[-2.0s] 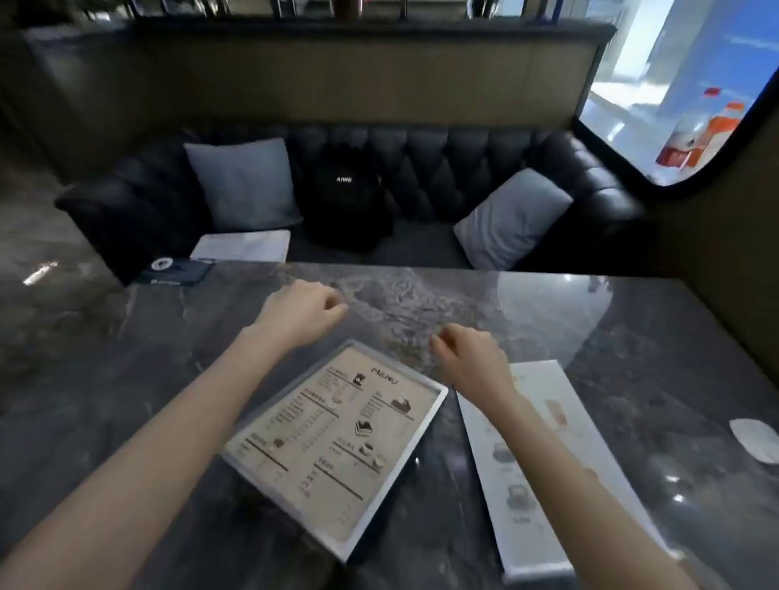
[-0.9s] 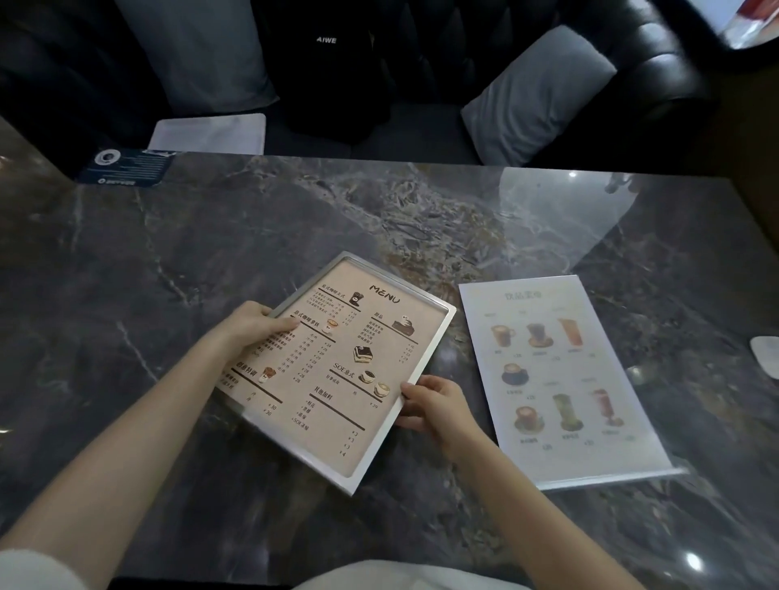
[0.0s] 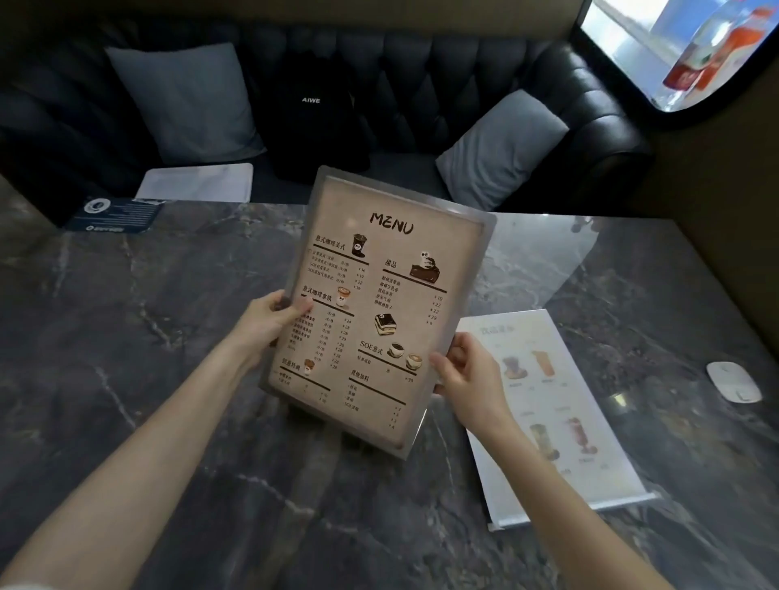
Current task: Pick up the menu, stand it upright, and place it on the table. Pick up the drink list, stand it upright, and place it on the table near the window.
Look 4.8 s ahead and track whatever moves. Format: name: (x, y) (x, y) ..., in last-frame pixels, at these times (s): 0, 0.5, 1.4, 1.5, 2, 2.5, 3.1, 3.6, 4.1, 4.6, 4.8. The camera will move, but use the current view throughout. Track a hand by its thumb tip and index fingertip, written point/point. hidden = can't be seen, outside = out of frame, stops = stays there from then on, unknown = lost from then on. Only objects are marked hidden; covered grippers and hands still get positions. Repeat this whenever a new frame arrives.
brown menu in metal-framed stand: (372, 310) (361, 323) (342, 342) stops
white drink list in acrylic stand: (536, 410) (536, 410) (536, 410) (536, 410) (536, 410) (529, 409) (556, 362) (658, 342) outside outside outside
left hand: (314, 298)/(314, 301) (294, 323)/(298, 317) (286, 348)/(280, 332) (280, 357)/(269, 341) (484, 433)/(468, 409) (487, 453)/(468, 434) (504, 387)/(490, 375) (625, 327)/(605, 308) outside outside outside
right hand: (432, 353)/(432, 347) (419, 390)/(422, 378) (411, 402)/(413, 388) (421, 402)/(421, 391) (591, 425)/(596, 410) (598, 464)/(605, 438) (620, 447)/(615, 402) (711, 432)/(724, 416) outside outside outside

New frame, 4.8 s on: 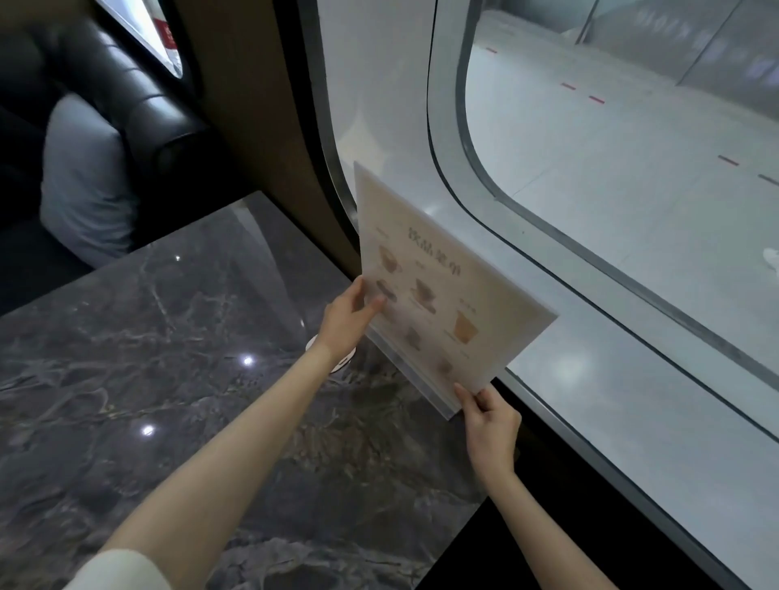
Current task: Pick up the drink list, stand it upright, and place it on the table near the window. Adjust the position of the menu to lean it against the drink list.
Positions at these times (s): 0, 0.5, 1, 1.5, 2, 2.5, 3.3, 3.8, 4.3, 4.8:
brown menu in metal-framed stand: outside outside outside outside outside outside outside outside (75, 327) (223, 225)
left hand: (390, 294)/(377, 277) (384, 297)/(366, 272) (299, 380)/(297, 402) outside outside outside outside outside outside/(11, 342) (137, 218)/(169, 229)
right hand: (455, 388)/(462, 409) (454, 387)/(456, 382) (401, 428)/(413, 414) outside/(88, 558) outside outside outside outside (159, 400)/(128, 383) (270, 289)/(260, 268)

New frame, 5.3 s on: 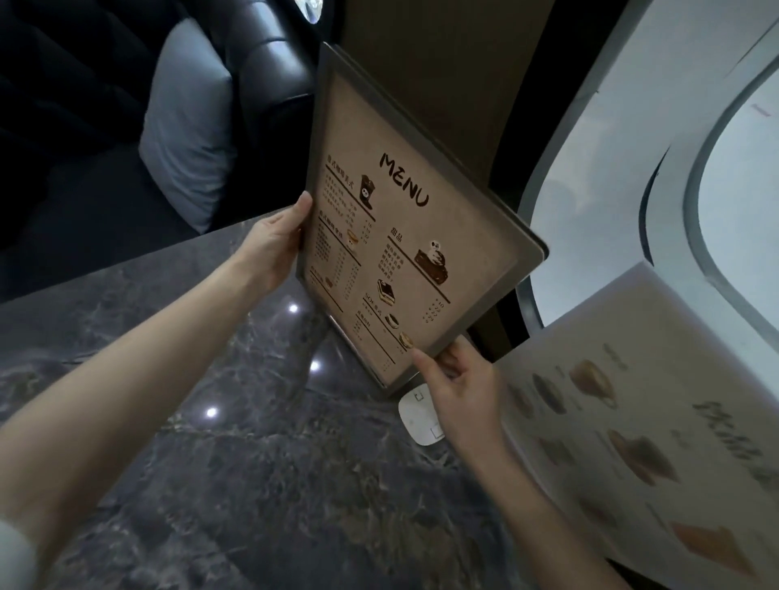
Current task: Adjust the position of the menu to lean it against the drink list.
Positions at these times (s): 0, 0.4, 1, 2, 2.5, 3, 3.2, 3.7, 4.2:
brown menu in metal-framed stand: (389, 243) (407, 246) (409, 251) (404, 269) (408, 257) (434, 246) (441, 245) (452, 246) (453, 256)
left hand: (313, 197)/(334, 209) (338, 203)/(354, 216) (344, 217)/(335, 218) (359, 325)/(382, 326) (369, 319)/(371, 322) (391, 305)/(411, 306) (398, 300)/(407, 303) (407, 292)/(404, 303) (450, 361)/(462, 401)
right hand: (412, 352)/(416, 325) (419, 358)/(418, 329) (421, 360)/(428, 334) (493, 210)/(491, 212) (494, 218)/(495, 228) (535, 204)/(531, 217) (545, 197)/(540, 214) (560, 195)/(553, 213) (672, 251)/(643, 252)

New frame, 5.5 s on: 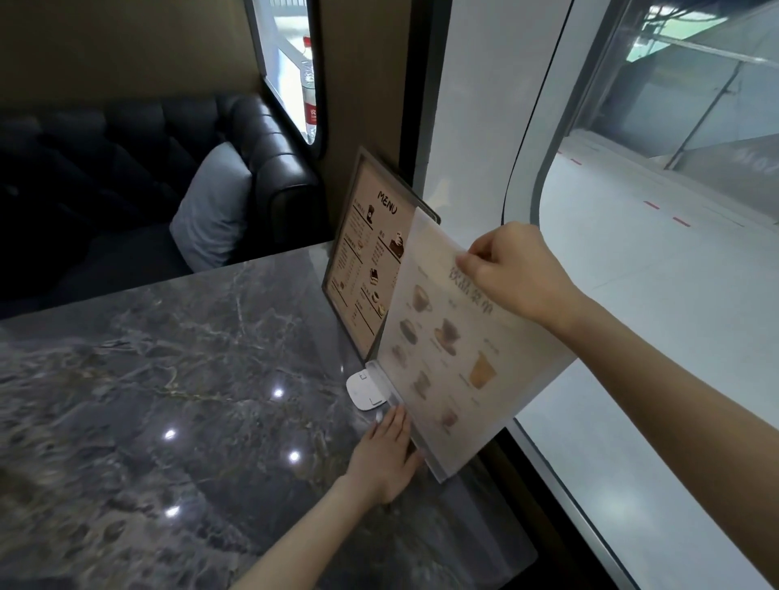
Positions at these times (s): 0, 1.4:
left hand: (435, 446)/(408, 406) (416, 434)/(406, 404)
right hand: (464, 248)/(485, 271) (468, 248)/(468, 228)

